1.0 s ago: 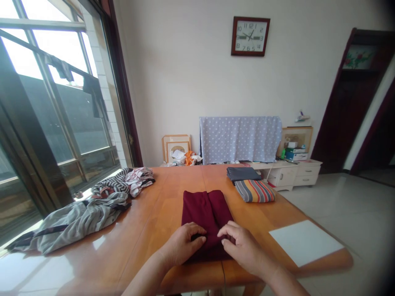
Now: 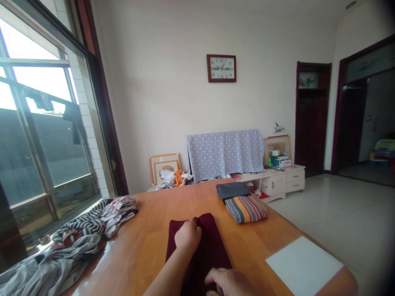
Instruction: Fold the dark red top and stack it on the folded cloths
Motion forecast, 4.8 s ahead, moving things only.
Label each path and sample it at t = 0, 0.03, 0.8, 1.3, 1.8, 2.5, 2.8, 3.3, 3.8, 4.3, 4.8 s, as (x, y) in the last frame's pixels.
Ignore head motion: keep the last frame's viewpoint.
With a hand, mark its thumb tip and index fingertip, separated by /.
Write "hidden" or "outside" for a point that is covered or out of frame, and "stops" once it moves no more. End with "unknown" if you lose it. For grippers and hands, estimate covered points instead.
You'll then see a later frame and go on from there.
dark red top: (201, 251) (201, 251) (193, 263) (193, 263) (194, 273) (192, 252) (195, 249) (194, 248) (194, 240) stops
left hand: (198, 230)/(197, 232) (198, 230)/(197, 232) outside outside/(201, 293) outside (186, 247)/(192, 242) (187, 228)/(189, 235) (178, 240)/(181, 232) (179, 224)/(177, 224) (181, 221)/(180, 225) (177, 220)/(176, 222)
right hand: outside/(205, 287) outside/(205, 287) outside/(214, 289) outside/(208, 292) (213, 272)/(207, 273) unknown

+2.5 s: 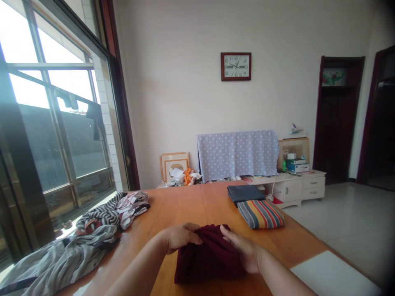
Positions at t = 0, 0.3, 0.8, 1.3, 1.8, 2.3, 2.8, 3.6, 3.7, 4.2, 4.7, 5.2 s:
dark red top: (208, 253) (209, 250) (209, 249) (207, 241) (208, 242) (208, 243) (204, 242) (200, 247) (201, 248) (200, 248) (200, 251) (205, 247)
left hand: (201, 247)/(207, 243) (201, 228)/(202, 235) (191, 238)/(194, 230) (191, 222)/(189, 222) (194, 220)/(193, 224) (190, 218)/(189, 221) unknown

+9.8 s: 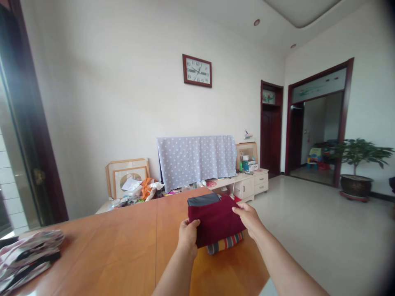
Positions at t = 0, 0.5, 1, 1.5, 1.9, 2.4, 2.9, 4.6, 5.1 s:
dark red top: (216, 221) (218, 227) (219, 225) (218, 228) (218, 228) (218, 228) (218, 228) (219, 227) (218, 233)
left hand: (200, 219)/(196, 220) (199, 222)/(196, 223) (200, 222)/(193, 214) (219, 229)/(219, 220) (216, 226)/(214, 220) (182, 251)/(180, 243) (164, 278)/(163, 265) unknown
right hand: (233, 208)/(234, 208) (240, 211)/(240, 209) (236, 210)/(234, 204) (223, 223)/(220, 217) (223, 222)/(220, 217) (222, 221)/(220, 214) (210, 235)/(212, 224) (243, 223)/(246, 226) (238, 224)/(239, 226)

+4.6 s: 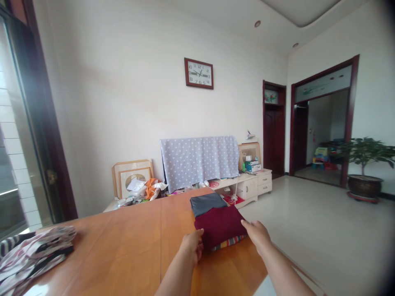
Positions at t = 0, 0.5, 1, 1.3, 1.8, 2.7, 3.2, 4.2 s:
dark red top: (221, 225) (220, 231) (169, 251) (137, 262) (137, 262) outside outside outside
right hand: (244, 220)/(247, 224) (239, 221)/(240, 223) (192, 235)/(192, 225) (163, 244)/(165, 242) (158, 243)/(158, 241) outside outside unknown

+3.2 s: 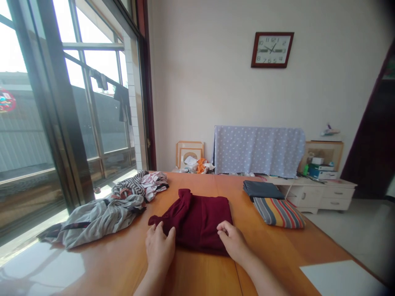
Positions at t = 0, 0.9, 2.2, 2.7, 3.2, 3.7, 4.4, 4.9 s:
dark red top: (197, 223) (200, 221) (201, 220) (203, 220) (202, 219) (193, 223) (201, 224) (208, 225)
left hand: (171, 228)/(163, 223) (198, 225)/(198, 221) (202, 213)/(202, 204) (197, 211)/(199, 202) (212, 226)/(211, 217) (171, 212)/(167, 209) unknown

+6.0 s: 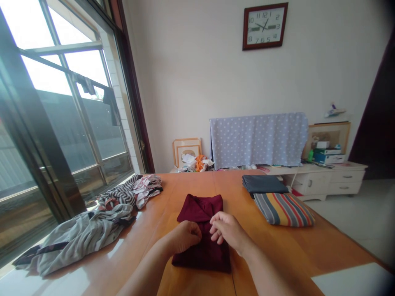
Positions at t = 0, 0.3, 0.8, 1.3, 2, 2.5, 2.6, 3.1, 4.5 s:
left hand: (197, 241)/(200, 241) (189, 224)/(189, 214) (204, 195)/(203, 187) (208, 221)/(206, 210) (191, 234)/(190, 222) (179, 266)/(183, 255) (177, 261)/(181, 257) (185, 244)/(181, 250) (195, 263)/(197, 239)
right hand: (214, 225)/(211, 225) (211, 230)/(209, 233) (210, 229)/(208, 230) (210, 230)/(209, 231) (211, 238)/(212, 235) (210, 263)/(207, 251) (213, 261)/(207, 255) (210, 257)/(208, 257) (206, 212)/(210, 202)

